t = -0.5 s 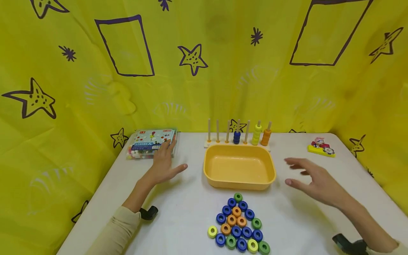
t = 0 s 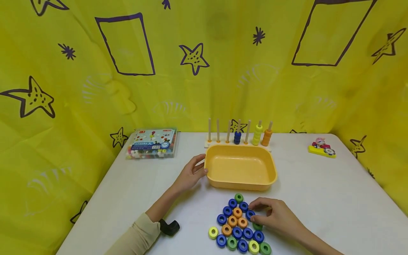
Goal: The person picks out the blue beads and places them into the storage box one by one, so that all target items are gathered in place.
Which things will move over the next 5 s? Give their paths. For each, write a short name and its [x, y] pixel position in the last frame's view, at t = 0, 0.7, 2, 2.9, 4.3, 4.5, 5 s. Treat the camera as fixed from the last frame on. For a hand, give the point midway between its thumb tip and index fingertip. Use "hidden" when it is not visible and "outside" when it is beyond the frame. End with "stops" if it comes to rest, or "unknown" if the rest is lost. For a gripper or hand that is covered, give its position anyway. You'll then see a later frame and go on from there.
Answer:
blue ring bead: [251, 215] [249, 188] [215, 173] stops
blue ring bead: [244, 207] [244, 207] [244, 207] [244, 205] [216, 164] stops
right hand: [253, 215] [250, 188] [229, 174] [246, 208] [220, 165] [221, 163] [258, 217]

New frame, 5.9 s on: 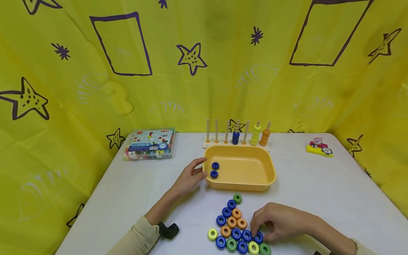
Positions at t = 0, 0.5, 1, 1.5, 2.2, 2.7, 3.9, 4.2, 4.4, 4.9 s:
blue ring bead: [258, 237] [256, 223] [229, 161] [223, 163] stops
blue ring bead: [247, 235] [247, 235] [247, 235] [247, 235] [247, 235] [247, 236] [247, 233] [244, 197] [239, 167] [232, 160]
right hand: [261, 240] [260, 223] [234, 163] [226, 163] [242, 187] [250, 235] [250, 234] [248, 199] [243, 170] [236, 160]

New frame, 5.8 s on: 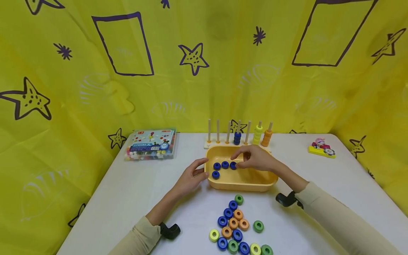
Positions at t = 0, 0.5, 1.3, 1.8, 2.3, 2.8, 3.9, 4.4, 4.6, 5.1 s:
blue ring bead: [244, 248] [244, 248] [244, 248] [244, 193] [227, 168] [225, 175] stops
blue ring bead: [237, 235] [237, 235] [237, 235] [237, 235] [237, 235] [237, 235] [237, 235] [237, 235] [237, 235] [239, 189]
right hand: [238, 166] [246, 234] [247, 249] [248, 196] [231, 169] [228, 175] [240, 235] [238, 237] [238, 236] [243, 192]

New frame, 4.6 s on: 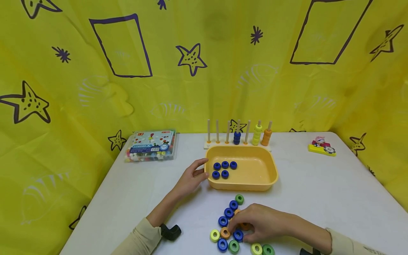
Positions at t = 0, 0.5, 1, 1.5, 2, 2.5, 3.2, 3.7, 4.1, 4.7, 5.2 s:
blue ring bead: [238, 235] [239, 189] [236, 171] [236, 176] stops
blue ring bead: [223, 221] [223, 221] [223, 221] [223, 221] [223, 221] [223, 221] [223, 222] [235, 175] [242, 164] stops
right hand: [239, 236] [242, 191] [240, 173] [239, 177] [235, 178] [225, 220] [225, 224] [240, 176] [246, 165] [245, 166] [240, 176]

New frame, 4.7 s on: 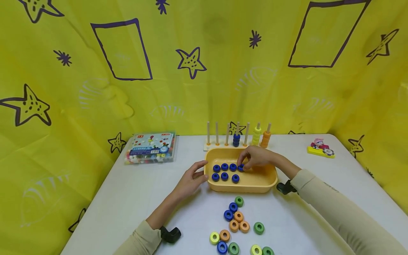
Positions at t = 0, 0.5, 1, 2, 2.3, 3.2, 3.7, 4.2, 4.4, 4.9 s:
blue ring bead: [228, 215] [228, 215] [228, 215] [228, 213] [236, 185] [245, 178] stops
right hand: [245, 168] [240, 178] [230, 214] [230, 214] [240, 187] [248, 179] [245, 180] [237, 208] stops

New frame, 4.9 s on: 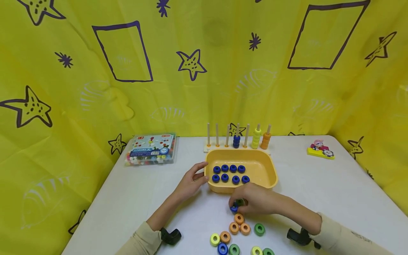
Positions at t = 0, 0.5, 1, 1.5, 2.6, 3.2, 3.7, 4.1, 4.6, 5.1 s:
blue ring bead: [235, 208] [238, 171] stops
blue ring bead: [222, 249] [222, 249] [222, 249] [222, 249] [222, 249] [222, 249] [223, 249] [223, 249] [225, 204] [230, 178]
right hand: [237, 210] [242, 173] [243, 172] [242, 172] [242, 174] [226, 237] [222, 253] outside [229, 207] [233, 179]

